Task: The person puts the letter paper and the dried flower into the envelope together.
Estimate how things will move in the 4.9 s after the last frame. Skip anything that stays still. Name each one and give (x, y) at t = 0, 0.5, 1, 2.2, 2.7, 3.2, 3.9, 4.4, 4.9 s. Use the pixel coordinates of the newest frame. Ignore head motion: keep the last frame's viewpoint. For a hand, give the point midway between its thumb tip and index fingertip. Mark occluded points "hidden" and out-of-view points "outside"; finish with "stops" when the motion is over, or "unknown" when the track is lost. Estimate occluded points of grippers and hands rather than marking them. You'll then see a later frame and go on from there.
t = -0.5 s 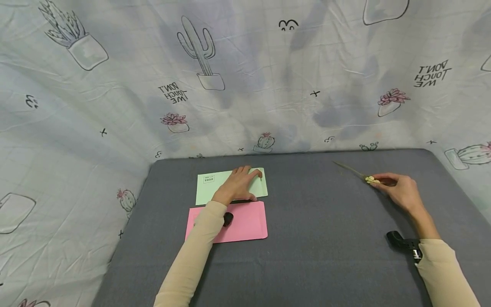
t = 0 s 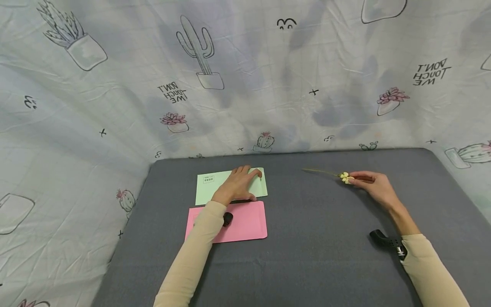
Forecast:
yellow dried flower: (344, 177) (323, 177) (309, 176) (289, 176) (282, 177) (273, 178) (268, 175) stops
right hand: (350, 179) (328, 177) (313, 176) (295, 174) (287, 175) (278, 176) (271, 174) (267, 174) (265, 173)

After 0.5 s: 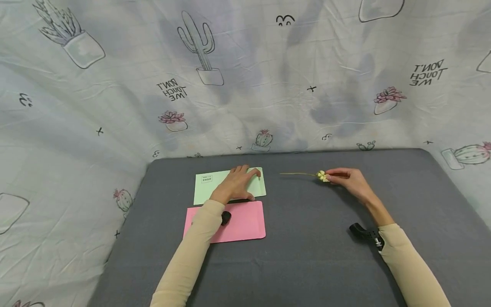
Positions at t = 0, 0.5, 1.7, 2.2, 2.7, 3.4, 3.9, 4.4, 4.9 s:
yellow dried flower: (321, 176) (307, 175) (288, 174) (281, 176) (272, 177) (266, 174) (265, 175) (264, 175) hidden
right hand: (326, 176) (311, 174) (293, 173) (286, 173) (277, 175) (269, 172) (266, 172) (264, 171) (262, 171)

